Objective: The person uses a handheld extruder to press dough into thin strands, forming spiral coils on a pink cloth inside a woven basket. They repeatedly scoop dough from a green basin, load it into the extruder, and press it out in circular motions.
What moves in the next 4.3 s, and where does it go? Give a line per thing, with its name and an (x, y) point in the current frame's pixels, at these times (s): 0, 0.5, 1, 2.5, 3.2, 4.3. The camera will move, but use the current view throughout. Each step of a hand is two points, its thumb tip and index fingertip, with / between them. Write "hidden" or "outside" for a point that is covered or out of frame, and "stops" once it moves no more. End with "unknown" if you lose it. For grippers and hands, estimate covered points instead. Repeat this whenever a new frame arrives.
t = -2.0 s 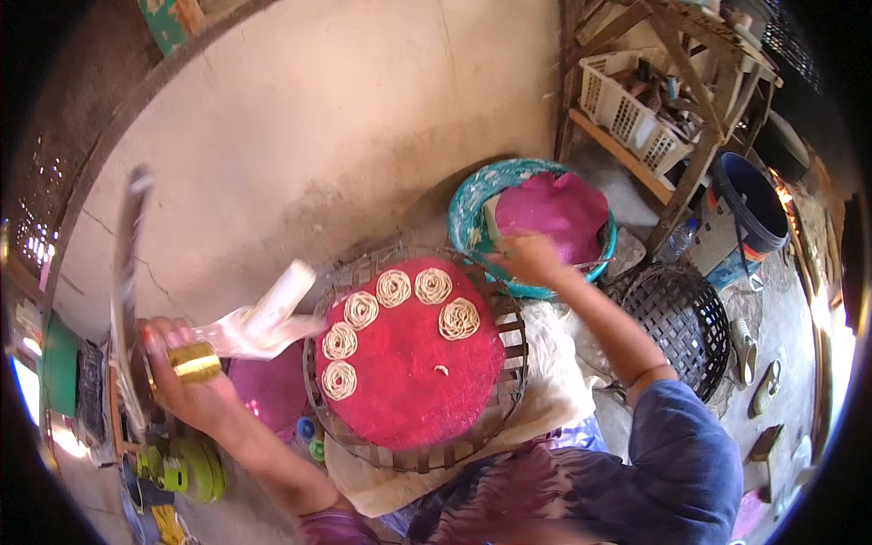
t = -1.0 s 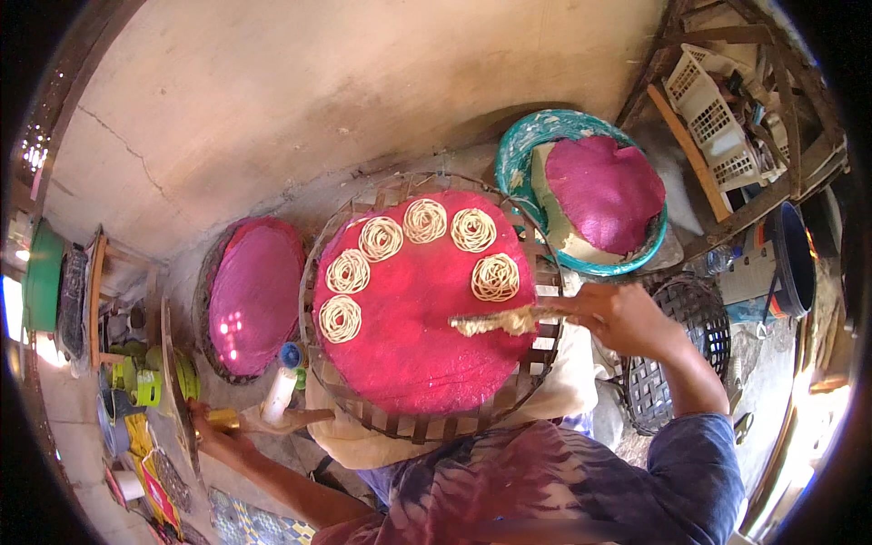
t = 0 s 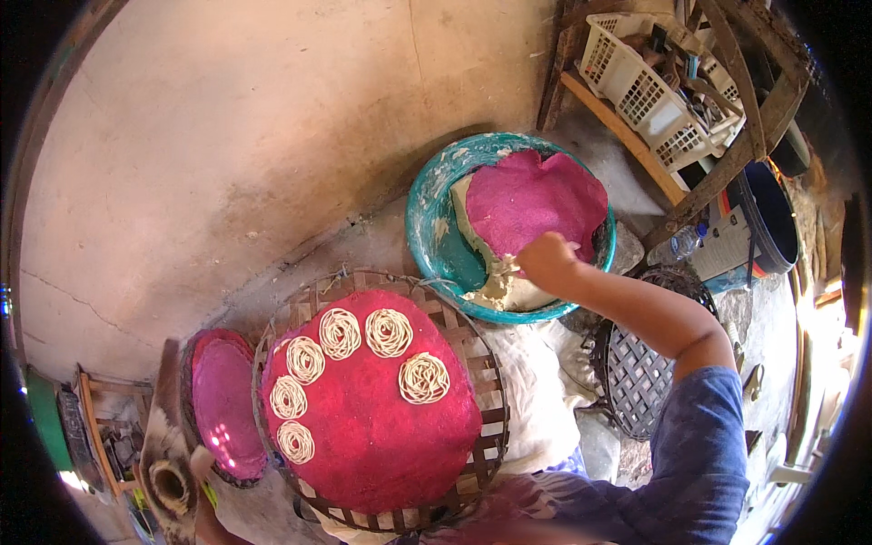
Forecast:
brass extruder barrel with dark wooden handles: (169, 484) (172, 471) (205, 460) (244, 476) (223, 472) (201, 447)
dough-coated spatula: (501, 277) (501, 297) (504, 290) outside outside (235, 441)
lump of pale dough: (496, 293) (491, 291) (500, 293) outside (216, 474) (199, 441)
left hand: (175, 472)/(150, 467) (256, 387)/(230, 361) (300, 379)/(276, 348) (268, 478)/(221, 459) (248, 470)/(209, 460) (217, 442)/(192, 438)
right hand: (536, 268)/(537, 264) (537, 300)/(532, 298) (532, 291)/(533, 287) (303, 542)/(264, 527) outside (361, 454)/(301, 434)

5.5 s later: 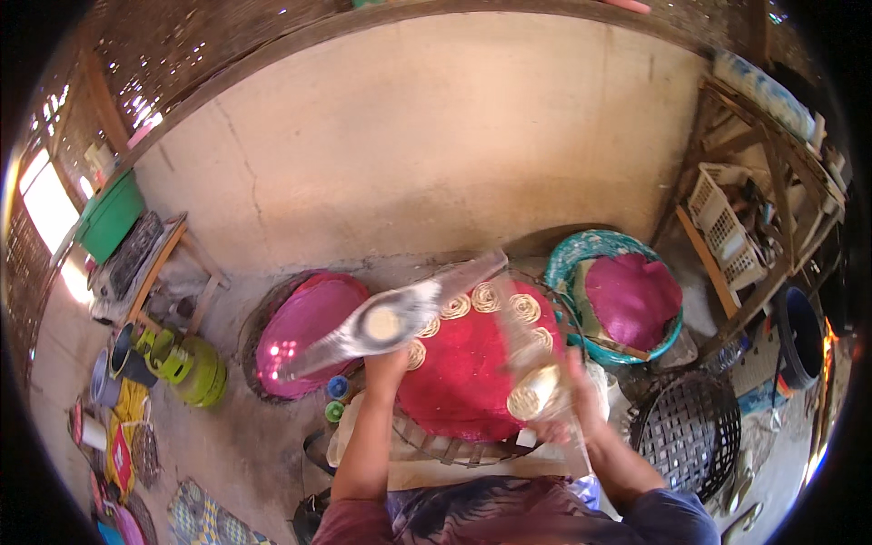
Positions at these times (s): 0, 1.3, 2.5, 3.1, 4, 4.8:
brass extruder barrel with dark wooden handles: (383, 324) (607, 285) (622, 289) (616, 272) (586, 292) (450, 427)
pale wooden extruder plunger: (534, 375) (690, 289) (691, 296) (686, 285) (663, 304) (500, 358)
left hand: (418, 324)/(409, 300) (302, 445)/(240, 341) (287, 477)/(227, 381) (288, 467)/(241, 371) (300, 457)/(252, 355) (297, 287)/(402, 227)
right hand: (572, 350)/(512, 382) (681, 399)/(613, 333) (672, 394)/(623, 330) (667, 375)/(618, 320) (640, 394)/(595, 328) (579, 406)/(498, 448)

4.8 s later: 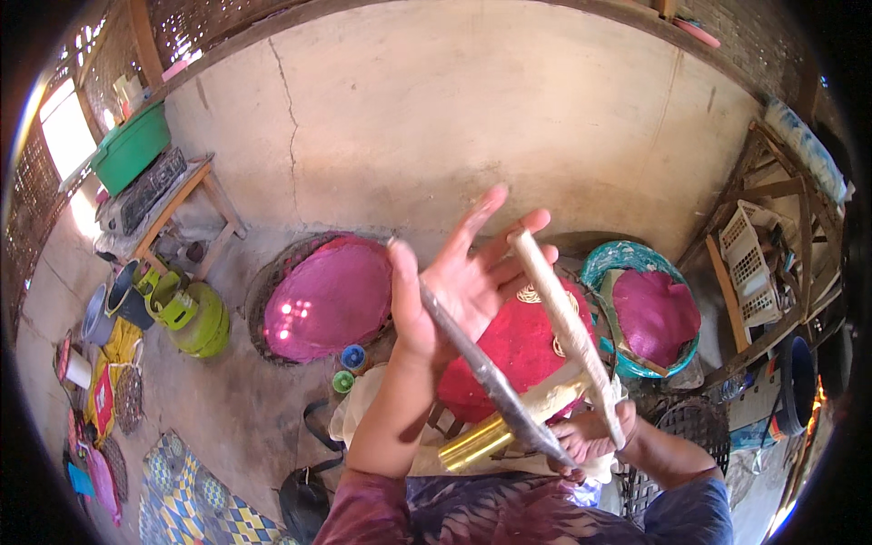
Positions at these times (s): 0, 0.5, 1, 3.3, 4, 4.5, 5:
brass extruder barrel with dark wooden handles: (510, 416) (465, 339) (453, 331) (503, 295) (500, 297) (517, 296) (537, 275)
pale wooden extruder plunger: (572, 347) (477, 301) (467, 290) (511, 264) (510, 268) (538, 271) (560, 258)
left hand: (378, 238)/(500, 195) (347, 259)/(376, 249) (331, 240)/(358, 236) (405, 217)/(433, 210) (397, 212)/(420, 212) (486, 265)/(494, 285) (490, 298)/(484, 295)
right hand: (622, 407)/(529, 442) (520, 316)/(515, 354) (512, 307)/(519, 352) (550, 273)/(540, 297) (553, 281)/(559, 320) (580, 294)/(570, 330) (595, 287)/(579, 311)

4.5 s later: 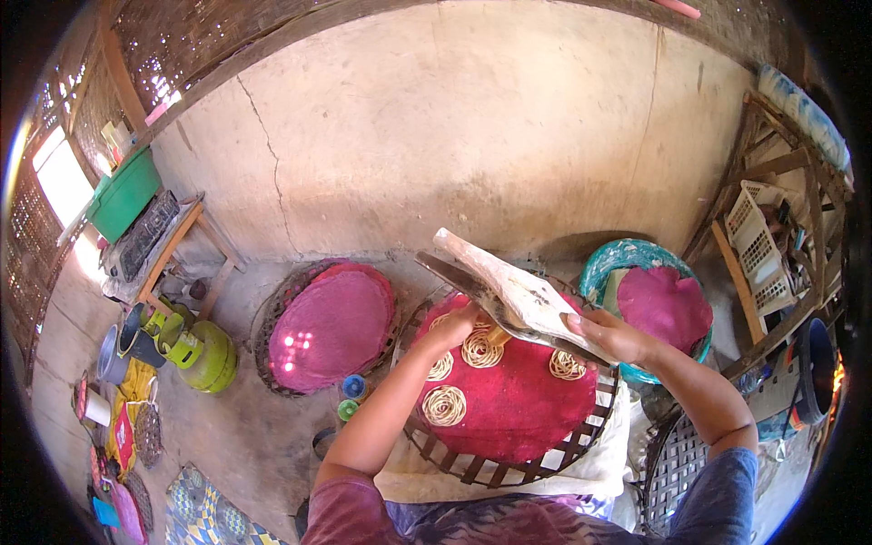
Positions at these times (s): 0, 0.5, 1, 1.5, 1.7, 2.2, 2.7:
brass extruder barrel with dark wooden handles: (504, 322) (525, 296) (532, 309) (536, 318) (532, 305) (552, 320) (567, 305)
pale wooden extruder plunger: (525, 293) (549, 276) (558, 279) (549, 290) (544, 279) (567, 297) (590, 286)
left hand: (474, 288)/(487, 305) (479, 323)/(477, 317) (413, 204)/(459, 206) (426, 235)/(457, 236) (424, 224)/(456, 227) (476, 244)/(512, 253) (530, 308)/(527, 312)
right hand: (570, 315)/(565, 351) (587, 304)/(575, 328) (605, 294)/(584, 343) (584, 292)/(599, 348) (584, 291)/(596, 343) (606, 312)/(603, 354) (625, 308)/(607, 340)

